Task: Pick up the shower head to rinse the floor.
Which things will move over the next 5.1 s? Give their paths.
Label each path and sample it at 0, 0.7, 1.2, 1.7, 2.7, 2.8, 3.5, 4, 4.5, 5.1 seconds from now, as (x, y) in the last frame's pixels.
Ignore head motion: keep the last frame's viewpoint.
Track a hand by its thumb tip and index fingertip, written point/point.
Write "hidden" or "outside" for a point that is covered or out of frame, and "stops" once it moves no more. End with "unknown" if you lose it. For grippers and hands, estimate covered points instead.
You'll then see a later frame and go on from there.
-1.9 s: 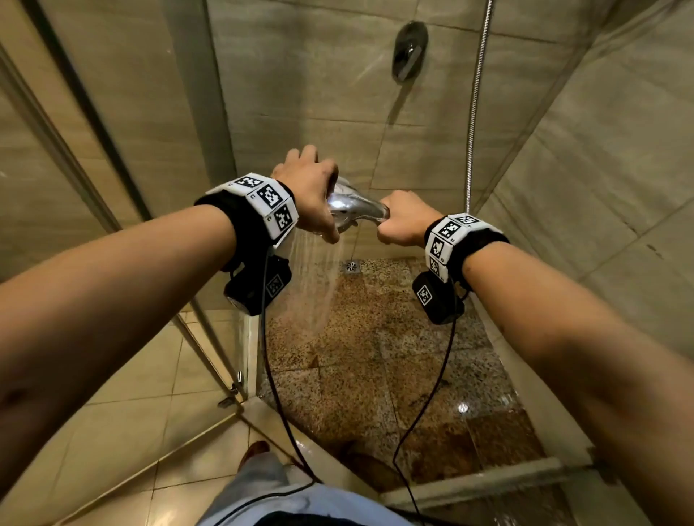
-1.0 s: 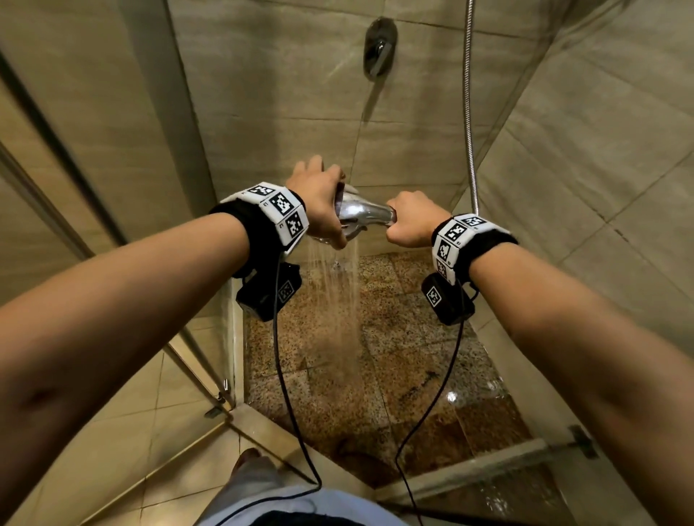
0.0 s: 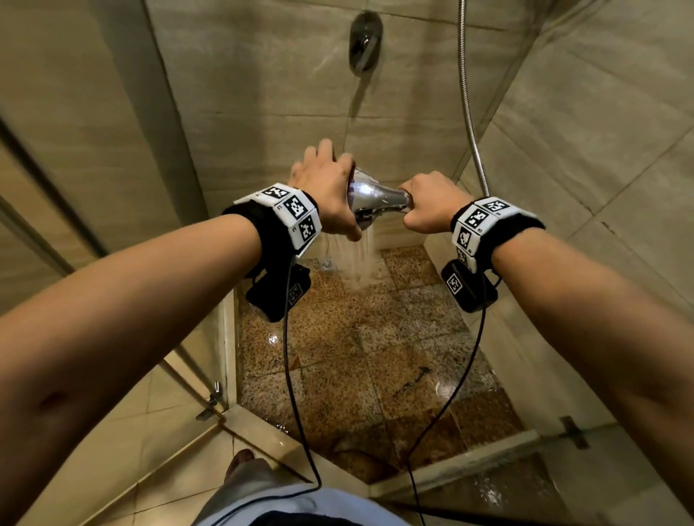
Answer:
chrome handheld shower head with hose: (369, 195) (377, 190) (328, 186) (304, 208) (374, 216) (380, 224) (397, 226) (369, 196) (372, 185) (379, 146)
left hand: (366, 236)/(347, 175) (368, 234)/(358, 165) (318, 231)/(313, 151) (300, 250)/(285, 185) (370, 255)/(356, 197) (378, 263)/(359, 214) (404, 270)/(376, 215) (366, 238)/(349, 177) (369, 226)/(356, 161) (349, 101)/(330, 93)
right hand: (411, 214)/(413, 212) (416, 209)/(412, 203) (363, 213)/(360, 211) (345, 229)/(347, 231) (414, 236)/(416, 237) (421, 240)/(423, 241) (435, 237)/(441, 234) (407, 217)/(414, 215) (411, 208)/(415, 208) (421, 175)/(426, 172)

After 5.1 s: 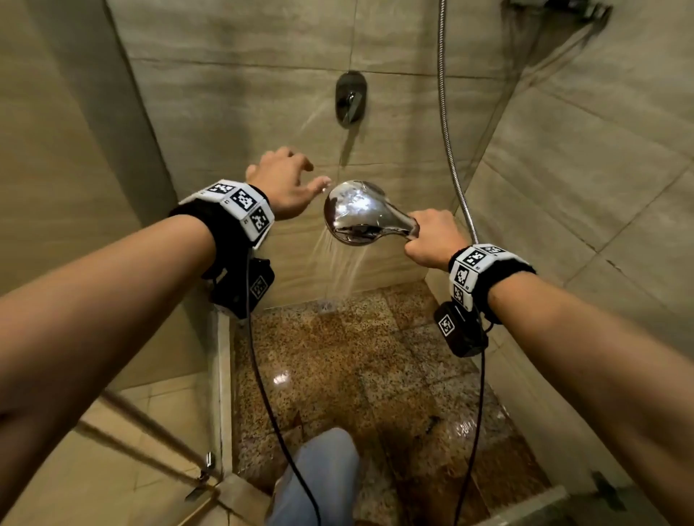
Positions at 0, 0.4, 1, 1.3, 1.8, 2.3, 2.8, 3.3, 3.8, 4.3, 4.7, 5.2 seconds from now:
chrome handheld shower head with hose: (365, 215) (369, 171) (365, 123) (371, 131) (375, 141) (397, 124) (408, 120) (412, 100) (400, 97) (382, 132) (375, 145) (367, 130)
chrome faucet lever: (351, 108) (351, 108) (353, 91) (352, 102) stops
left hand: (330, 176)/(311, 166) (326, 143)/(319, 138) (345, 100)/(347, 104) (352, 118)/(355, 120) (356, 130)/(359, 119) (393, 127)/(398, 104) (404, 131)/(405, 108) (410, 114)/(410, 90) (405, 107)/(396, 80) (387, 143)/(372, 118) (371, 153)/(359, 128) (357, 133)/(351, 111)
right hand: (412, 241)/(416, 240) (402, 198)/(406, 193) (390, 143)/(390, 138) (393, 150)/(395, 145) (397, 157)/(397, 156) (407, 143)/(410, 142) (416, 134)/(419, 132) (416, 112)/(418, 100) (411, 105)/(411, 100) (395, 139)/(391, 133) (392, 152)/(389, 145) (386, 136)/(386, 129)

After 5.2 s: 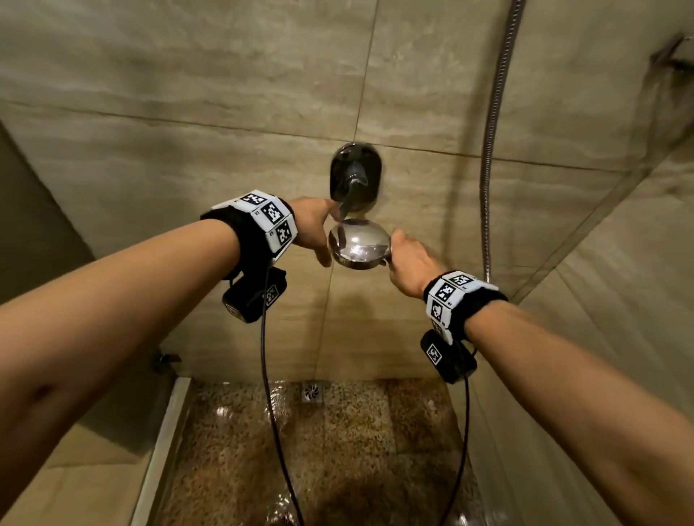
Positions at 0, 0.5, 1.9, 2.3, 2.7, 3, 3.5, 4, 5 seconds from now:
chrome handheld shower head with hose: (360, 244) (370, 212) outside outside outside hidden hidden hidden hidden
left hand: (331, 262)/(335, 215) (329, 213)/(340, 172) outside outside outside outside unknown
right hand: (391, 261)/(393, 247) (402, 229)/(402, 213) outside outside outside outside outside unknown

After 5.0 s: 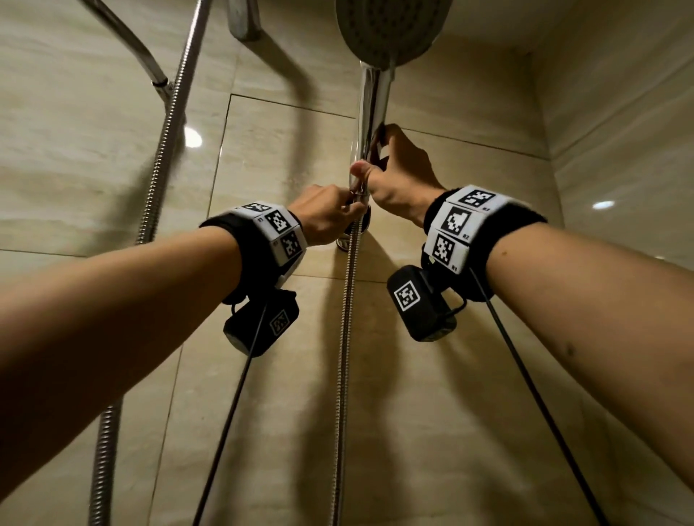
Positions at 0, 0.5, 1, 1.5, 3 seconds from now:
chrome handheld shower head with hose: (383, 60) (389, 63) (357, 79) (375, 73) (373, 142)
left hand: (362, 204)/(354, 214) (356, 197)/(349, 209) (367, 223)/(367, 220) (367, 207)/(363, 204) (359, 280)/(341, 278)
right hand: (352, 155)/(376, 139) (356, 156)/(374, 138) (350, 184)/(365, 172) (358, 164)/(368, 157) (372, 267)/(382, 257)

